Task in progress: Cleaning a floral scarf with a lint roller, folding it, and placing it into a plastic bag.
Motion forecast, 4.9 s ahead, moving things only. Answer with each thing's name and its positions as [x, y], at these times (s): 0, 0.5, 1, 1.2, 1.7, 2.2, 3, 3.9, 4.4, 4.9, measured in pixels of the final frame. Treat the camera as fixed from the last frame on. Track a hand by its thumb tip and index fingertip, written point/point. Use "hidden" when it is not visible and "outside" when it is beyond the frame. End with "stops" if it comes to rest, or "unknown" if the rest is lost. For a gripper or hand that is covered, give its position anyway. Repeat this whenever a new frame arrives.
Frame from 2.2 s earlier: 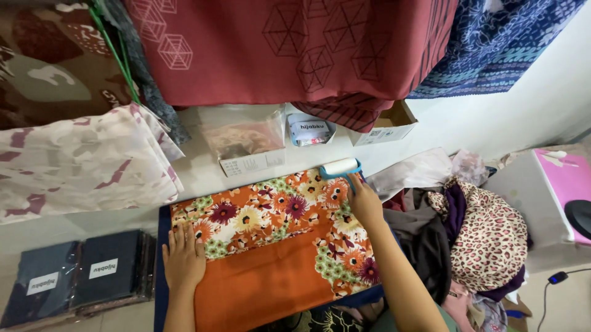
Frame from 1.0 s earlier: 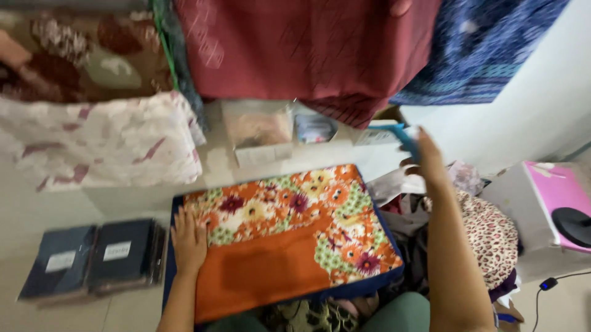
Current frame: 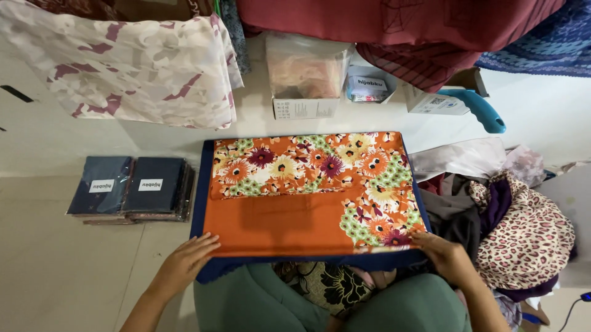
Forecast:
orange floral scarf: [309, 196] [309, 176] [304, 168] [306, 169] [309, 170] [308, 168] [305, 206] [307, 200] stops
blue lint roller: [469, 101] [469, 101] [469, 101] [469, 101] [469, 101] [469, 101] [469, 101] [469, 101] [469, 101] [460, 93]
left hand: [211, 256]/[220, 242] [206, 167]/[203, 170] [216, 151]/[209, 158] [212, 152]/[205, 154] [212, 153]/[205, 142] [213, 146]/[209, 145] [205, 174]/[201, 173] [297, 205]/[292, 183] [245, 201]/[236, 180] [243, 202]/[233, 179]
right hand: [420, 247]/[412, 236] [415, 154]/[418, 152] [394, 138]/[396, 136] [392, 138]/[396, 137] [395, 139]/[401, 140] [398, 138]/[402, 140] [407, 167]/[414, 165] [302, 203]/[301, 183] [385, 193]/[393, 172] [455, 98]/[476, 89]

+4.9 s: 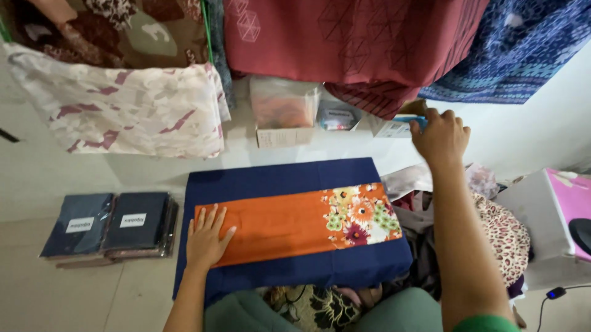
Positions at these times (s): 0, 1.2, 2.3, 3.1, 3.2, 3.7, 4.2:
blue lint roller: [416, 121] [318, 237] [367, 210] [383, 214] [376, 197] [393, 232] [427, 130]
left hand: [234, 229]/[223, 207] [237, 226]/[227, 208] [235, 228]/[226, 207] [235, 229]/[225, 208] [235, 229]/[225, 208] [234, 230]/[225, 208] [204, 225]/[190, 221]
right hand: [413, 125]/[427, 117] [327, 266]/[324, 245] [373, 235]/[374, 218] [389, 241]/[391, 221] [383, 222]/[384, 204] [401, 262]/[403, 239] [440, 163]/[444, 144]

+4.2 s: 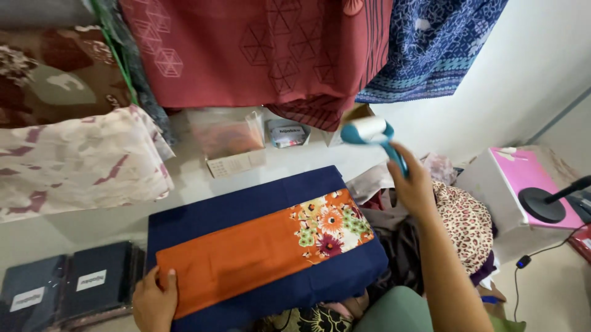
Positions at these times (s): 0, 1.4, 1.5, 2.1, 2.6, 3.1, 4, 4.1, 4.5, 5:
orange floral scarf: [270, 247] [270, 241] [294, 229] [308, 223] [314, 229] [321, 229] [313, 232] [315, 226] [320, 228] [310, 229]
left hand: [171, 271]/[155, 269] [225, 247]/[212, 207] [256, 229]/[245, 192] [353, 220]/[337, 190] [367, 224]/[354, 197] [304, 230]/[302, 214] [288, 234]/[288, 218] [273, 234]/[284, 222] [263, 225]/[273, 222] [265, 205]/[269, 202]
right hand: [389, 164]/[389, 146] [281, 283]/[259, 223] [282, 279]/[262, 227] [363, 212]/[362, 203] [368, 215]/[365, 206] [364, 221]/[361, 203] [334, 217]/[342, 199] [314, 238]/[320, 233] [288, 270]/[289, 268] [347, 203]/[340, 199]

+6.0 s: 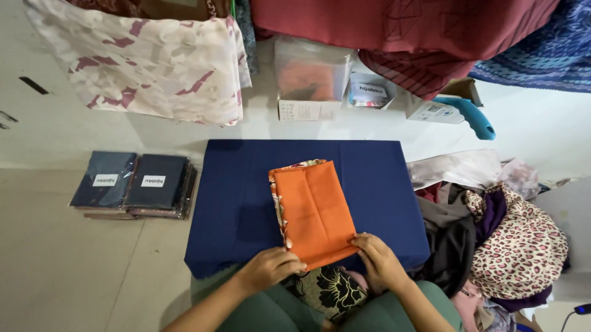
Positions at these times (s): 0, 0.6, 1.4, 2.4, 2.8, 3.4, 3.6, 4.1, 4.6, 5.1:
orange floral scarf: [312, 214] [308, 198] [300, 187] [322, 214] [319, 206] [312, 207] [323, 212] [371, 207] stops
clear plastic bag: hidden hidden hidden hidden hidden hidden hidden hidden [324, 71] [294, 153]
left hand: [297, 269]/[304, 265] [290, 221]/[288, 216] [280, 172]/[263, 173] [298, 218]/[295, 217] [295, 199]/[289, 201] [294, 197]/[294, 195] [300, 184]/[304, 183] [350, 136]/[347, 127] [338, 40]/[336, 41] [306, 188]/[309, 191]
right hand: [359, 252]/[352, 243] [347, 208]/[348, 207] [318, 162]/[329, 162] [353, 215]/[353, 219] [345, 193]/[352, 190] [314, 205]/[307, 184] [325, 209]/[317, 189] [374, 203]/[369, 187] stops

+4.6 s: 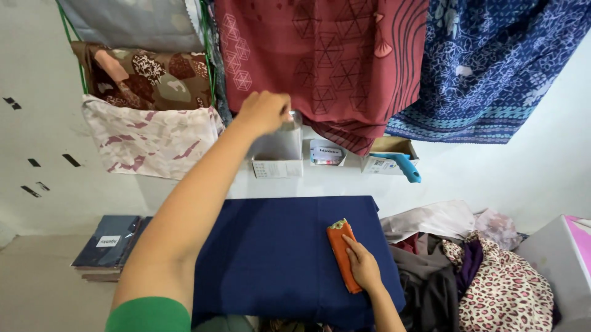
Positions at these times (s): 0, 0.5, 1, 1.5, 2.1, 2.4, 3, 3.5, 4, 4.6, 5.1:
orange floral scarf: [344, 255] [344, 255] [345, 255] [344, 255] [320, 271] [321, 271] [351, 254] [354, 254] [352, 252] [327, 272] [315, 267]
clear plastic bag: [280, 136] [260, 198] [249, 256] [261, 262] [257, 269] [252, 267] [258, 264] [248, 213] [264, 248] [265, 251] [271, 241]
left hand: [287, 116]/[286, 117] [271, 227]/[273, 230] [257, 294]/[266, 289] [284, 294]/[268, 287] [287, 261]/[284, 261] [282, 253]/[280, 254] [273, 243]/[270, 238] [267, 217]/[263, 221] [278, 281]/[271, 272] [294, 257]/[293, 255] [296, 243]/[296, 241]
right hand: [349, 248]/[343, 235] [349, 249]/[345, 236] [349, 249]/[345, 235] [349, 249]/[345, 235] [320, 264]/[311, 256] [321, 265]/[312, 257] [356, 248]/[350, 236] [359, 248]/[354, 235] [357, 246]/[352, 234] [327, 264]/[319, 257] [310, 265]/[302, 259]

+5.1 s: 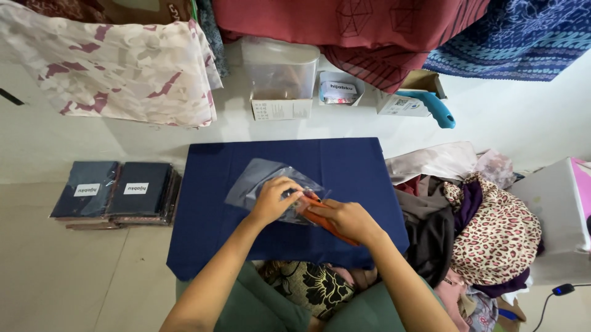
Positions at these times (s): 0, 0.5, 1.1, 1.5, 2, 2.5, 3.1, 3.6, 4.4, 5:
orange floral scarf: [325, 218] [304, 198] [298, 200] [302, 205] [310, 204] [310, 213] [311, 212] [309, 211] [311, 213] [313, 216]
clear plastic bag: [275, 191] [261, 182] [263, 181] [267, 188] [268, 186] [269, 187] [270, 189] stops
left hand: [302, 192]/[302, 190] [275, 188]/[274, 180] [286, 199]/[287, 179] [298, 211]/[296, 187] [297, 214]/[292, 184] [292, 210]/[291, 187] [287, 204]/[288, 185] [285, 201]/[288, 184] [294, 197]/[296, 180] [315, 208]/[317, 187]
right hand: [320, 216]/[310, 210] [307, 208]/[297, 203] [303, 208]/[296, 208] [307, 214]/[303, 213] [306, 225]/[301, 221] [313, 221]/[316, 202] [297, 230]/[299, 203] [292, 253]/[288, 225] [290, 245]/[296, 231] [317, 260]/[308, 226]

